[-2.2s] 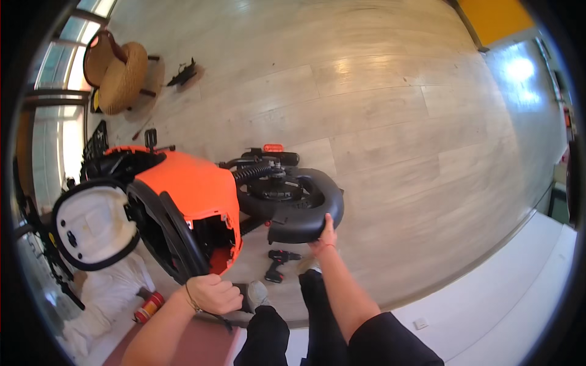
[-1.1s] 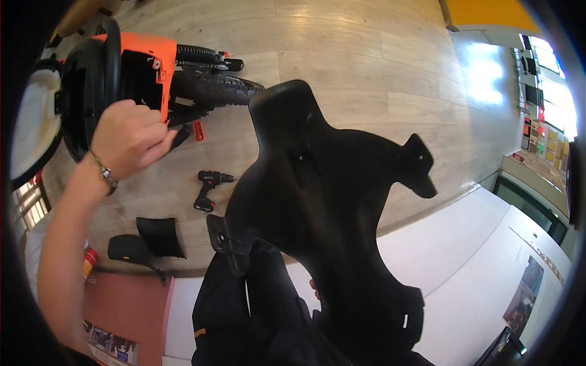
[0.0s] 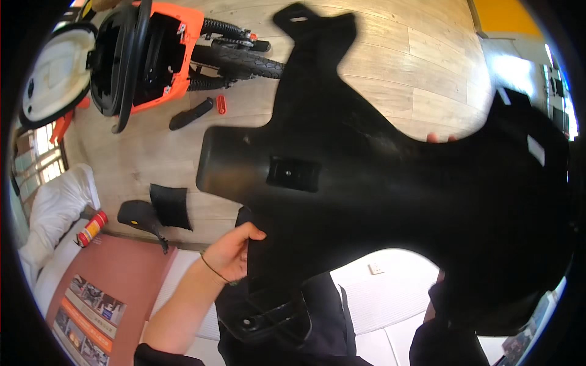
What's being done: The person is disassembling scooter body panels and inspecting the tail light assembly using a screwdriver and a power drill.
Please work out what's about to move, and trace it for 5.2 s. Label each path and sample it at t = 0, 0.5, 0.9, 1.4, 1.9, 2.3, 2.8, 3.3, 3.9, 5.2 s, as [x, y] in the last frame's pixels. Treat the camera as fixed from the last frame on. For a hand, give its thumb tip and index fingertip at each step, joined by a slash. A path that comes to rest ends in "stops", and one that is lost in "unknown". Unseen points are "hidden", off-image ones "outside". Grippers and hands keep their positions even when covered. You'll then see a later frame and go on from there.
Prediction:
black plastic rear fender with red reflector: [385, 188] [380, 145] [347, 172] [367, 170] [305, 210] [346, 214] [389, 212] [453, 140] outside hidden
black cordless power drill: [225, 158] [225, 158] [225, 158] [225, 158] [225, 158] [225, 158] [225, 158] [225, 158] [225, 158] [242, 155]
left hand: [257, 235]/[269, 239] [294, 230]/[317, 226] [341, 241]/[333, 258] [213, 242]/[220, 230] [226, 243]/[223, 219] [236, 232]/[248, 232] [231, 266]/[239, 261] [220, 236]/[226, 228] [316, 89]/[333, 92] [260, 153]/[266, 159]
right hand: [472, 166]/[446, 136] [457, 178]/[453, 130] [397, 195]/[395, 193] [348, 208]/[332, 203] [331, 241]/[318, 236] [347, 258]/[327, 255] [402, 256]/[392, 249] [469, 199]/[455, 193] [492, 28]/[483, 29] [391, 13]/[399, 15]

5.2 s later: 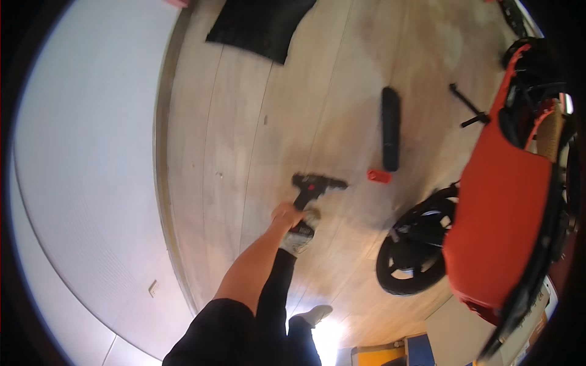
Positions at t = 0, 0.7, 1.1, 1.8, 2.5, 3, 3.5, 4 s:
black plastic rear fender with red reflector: hidden [424, 360] [456, 361] [520, 316] hidden hidden hidden hidden
black cordless power drill: [309, 192] outside hidden hidden hidden hidden hidden hidden
left hand: [304, 216]/[292, 213] outside unknown
right hand: outside outside outside [509, 335]/[509, 330] unknown

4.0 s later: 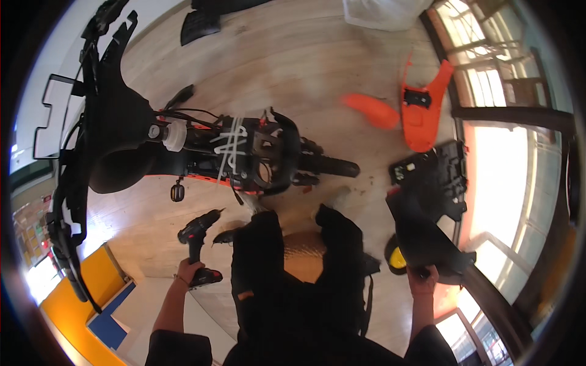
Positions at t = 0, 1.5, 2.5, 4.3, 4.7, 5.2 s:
black plastic rear fender with red reflector: [423, 233] [410, 238] [385, 221] [382, 221] [389, 225] [323, 232]
black cordless power drill: [197, 242] [219, 169] [218, 174] stops
small metal screws: hidden hidden [213, 238] hidden [249, 212] [249, 212]
left hand: [202, 264]/[201, 265] [225, 167]/[224, 172] [202, 243]/[209, 234] [256, 213]/[256, 211] [255, 215]/[256, 212] [225, 264]/[226, 257]
right hand: [429, 265]/[428, 256] [408, 277]/[409, 269] [396, 253]/[392, 243] [386, 267]/[390, 254] [386, 270]/[389, 257] [351, 263]/[351, 254]

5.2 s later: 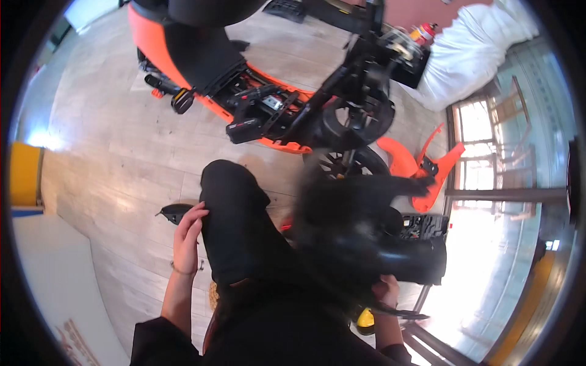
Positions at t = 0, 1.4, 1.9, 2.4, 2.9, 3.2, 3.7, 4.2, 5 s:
black plastic rear fender with red reflector: [353, 233] [155, 239] [115, 277] [112, 290] [222, 253] [230, 252] [235, 255] [216, 254] [222, 263]
red-handled screwdriver: [303, 204] [303, 204] [302, 203] [305, 208] [308, 215] [330, 213] [370, 248] [246, 298] [235, 264]
left hand: [195, 221]/[202, 211] [131, 265]/[135, 257] [106, 258]/[105, 253] [104, 272]/[104, 267] [137, 248]/[145, 248] [139, 232]/[149, 231] [142, 212]/[152, 210] [138, 214]/[149, 209] [144, 221]/[156, 210]
right hand: [382, 277]/[381, 267] [290, 216]/[289, 208] [301, 213]/[305, 206] [308, 208]/[311, 206] [311, 210]/[314, 210] [347, 218]/[350, 218] [442, 291]/[425, 255] [288, 320]/[280, 292] [261, 286]/[270, 273]

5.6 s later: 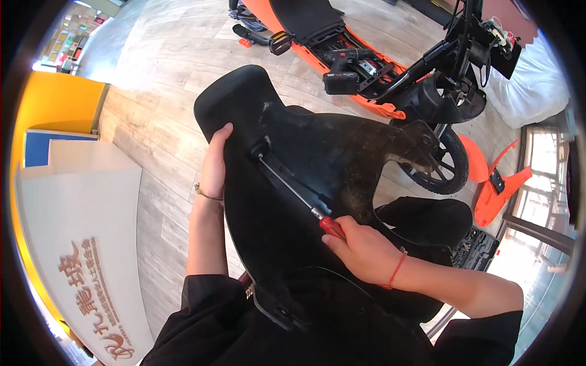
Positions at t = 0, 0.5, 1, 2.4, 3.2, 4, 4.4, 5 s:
black plastic rear fender with red reflector: [298, 194] [297, 191] [299, 190] [315, 184] [319, 186] [319, 189] [322, 190] [326, 191]
red-handled screwdriver: [311, 208] [313, 207] [318, 207] [326, 212] [322, 220] [324, 222] [330, 217] [333, 220]
left hand: [228, 121]/[245, 119] [228, 120]/[246, 119] [231, 120]/[253, 119] [251, 118]/[270, 120] [255, 121]/[276, 121] [252, 123]/[273, 123] unknown
right hand: [329, 240]/[342, 233] [331, 240]/[344, 228] [338, 237]/[344, 230] [336, 229]/[339, 228] [333, 237]/[325, 242] [329, 244]/[332, 243] [345, 226]/[337, 240] [350, 232]/[340, 237]

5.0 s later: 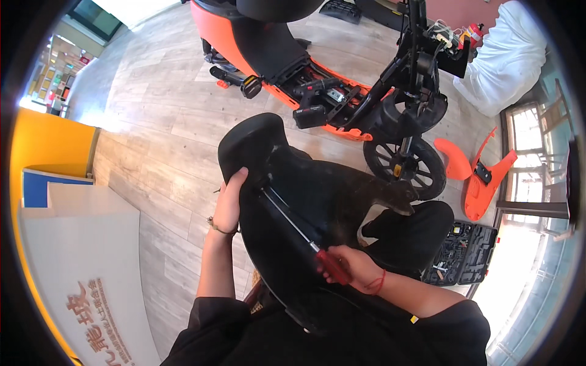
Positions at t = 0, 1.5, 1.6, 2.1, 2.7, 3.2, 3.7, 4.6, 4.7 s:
black plastic rear fender with red reflector: [300, 220] [333, 248] [333, 247] [331, 246] stops
red-handled screwdriver: [311, 243] [345, 263] [343, 261] [340, 264] [343, 259] [343, 260] [339, 256] [339, 265] [339, 264]
left hand: [242, 168]/[256, 164] [273, 220]/[281, 210] [273, 221]/[280, 211] [277, 226]/[278, 210] [275, 227]/[273, 208] [276, 228]/[275, 208] [272, 227]/[274, 209] [272, 228]/[275, 214] [272, 229]/[275, 214]
right hand: [328, 251]/[320, 257] [375, 268]/[359, 274] [367, 275]/[357, 274] [361, 273]/[353, 270] [365, 268]/[355, 266] [363, 269]/[353, 265] [356, 266]/[349, 261] [348, 278]/[347, 272] [346, 278]/[346, 270]

